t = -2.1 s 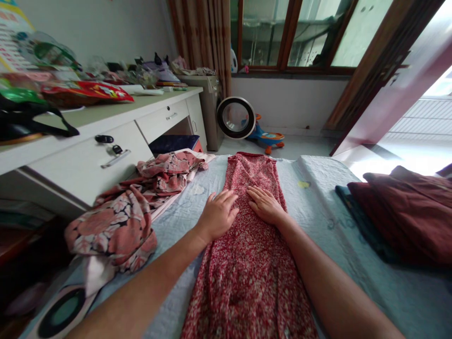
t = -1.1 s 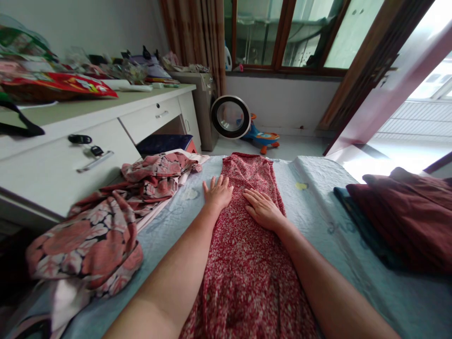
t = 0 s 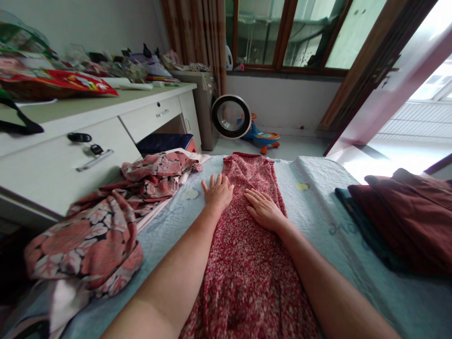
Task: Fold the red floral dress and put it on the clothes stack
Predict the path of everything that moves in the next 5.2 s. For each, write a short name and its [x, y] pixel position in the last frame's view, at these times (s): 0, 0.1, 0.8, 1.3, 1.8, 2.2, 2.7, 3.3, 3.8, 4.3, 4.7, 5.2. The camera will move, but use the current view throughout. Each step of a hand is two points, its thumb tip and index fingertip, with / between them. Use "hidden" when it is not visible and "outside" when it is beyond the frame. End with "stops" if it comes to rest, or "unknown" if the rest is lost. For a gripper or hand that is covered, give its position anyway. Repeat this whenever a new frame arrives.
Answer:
left hand: [232, 184]/[229, 176] [234, 183]/[235, 175] [242, 189]/[236, 180] [232, 186]/[236, 185] [224, 182]/[227, 181] [246, 191]/[242, 181] [239, 186]/[237, 175] [255, 201]/[252, 187] [257, 201]/[253, 187] unknown

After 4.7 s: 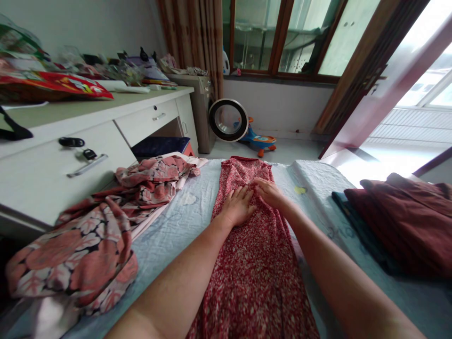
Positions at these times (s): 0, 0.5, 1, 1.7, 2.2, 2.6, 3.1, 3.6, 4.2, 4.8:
right hand: [257, 187]/[252, 181] [253, 183]/[254, 174] [260, 180]/[259, 173] [263, 180]/[262, 175] [263, 181]/[258, 177] [266, 178]/[266, 170] [257, 188]/[251, 186] [255, 201]/[249, 189] [247, 205]/[242, 197] [246, 205]/[241, 197]

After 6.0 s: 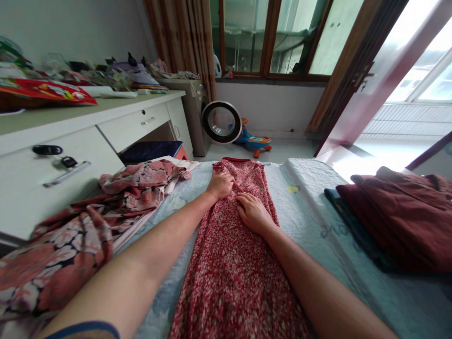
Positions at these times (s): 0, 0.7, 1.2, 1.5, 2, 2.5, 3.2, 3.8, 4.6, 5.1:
red floral dress: [236, 241] [239, 250] [242, 254] [241, 256] [242, 274] [241, 278] [238, 286] [236, 298] [236, 301] [238, 303]
left hand: [231, 182]/[233, 182] [237, 214]/[237, 200] unknown
right hand: [237, 207]/[233, 199] [239, 207]/[234, 197] [254, 194]/[252, 188] [272, 188]/[269, 188] [271, 228]/[266, 224] [284, 282]/[275, 275] [278, 323]/[274, 323] outside outside outside

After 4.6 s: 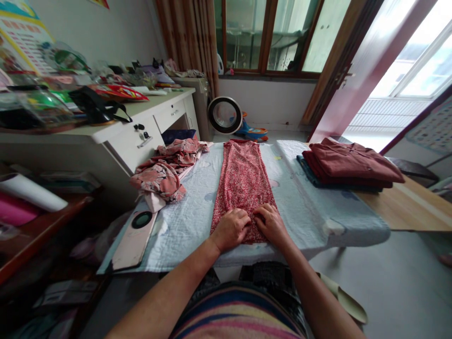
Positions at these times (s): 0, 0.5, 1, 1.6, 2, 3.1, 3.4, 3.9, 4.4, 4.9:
red floral dress: [244, 189] [245, 189] [244, 188] [244, 187] [245, 185] [245, 188] [246, 188] [245, 187] [245, 183] [245, 178]
left hand: [248, 229]/[250, 226] [251, 233]/[250, 225] [252, 234]/[251, 226] [248, 230]/[249, 230] [251, 243]/[250, 228] [246, 251]/[249, 233] [247, 240]/[249, 235] [245, 231]/[248, 230] [246, 226]/[249, 226] [250, 215]/[253, 217]
right hand: [256, 217]/[253, 215] [256, 217]/[253, 215] [257, 223]/[252, 217] [254, 239]/[248, 232] [254, 228]/[251, 226] [253, 230]/[250, 230] [253, 231]/[250, 232] [251, 236]/[250, 226] [263, 230]/[256, 221] [275, 219]/[266, 216]

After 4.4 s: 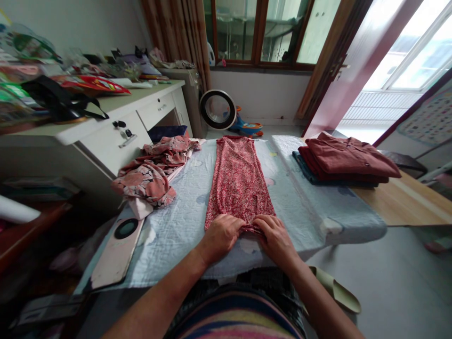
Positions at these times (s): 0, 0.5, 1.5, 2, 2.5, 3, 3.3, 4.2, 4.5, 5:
red floral dress: [239, 184] [238, 178] [239, 166] stops
left hand: [241, 231]/[244, 230] [245, 219]/[248, 220] [240, 162]/[241, 164] unknown
right hand: [259, 233]/[252, 224] [271, 221]/[262, 219] [254, 165]/[254, 168] [250, 160]/[255, 160] [253, 164]/[249, 161] [247, 167]/[246, 166] [244, 173]/[243, 168] [260, 162]/[259, 159] [259, 161]/[259, 158] [244, 165]/[240, 163]

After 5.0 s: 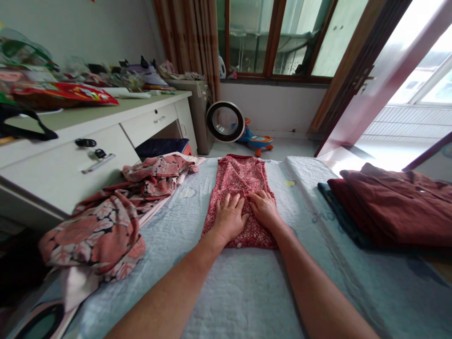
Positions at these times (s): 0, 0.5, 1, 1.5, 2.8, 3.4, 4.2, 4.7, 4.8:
right hand: [251, 201]/[246, 196] [249, 201]/[243, 193] [249, 201]/[243, 192] [252, 202]/[246, 189] [249, 202]/[246, 192] [249, 203]/[243, 198] [258, 198]/[256, 199] [260, 198]/[259, 194] [263, 197]/[261, 192]

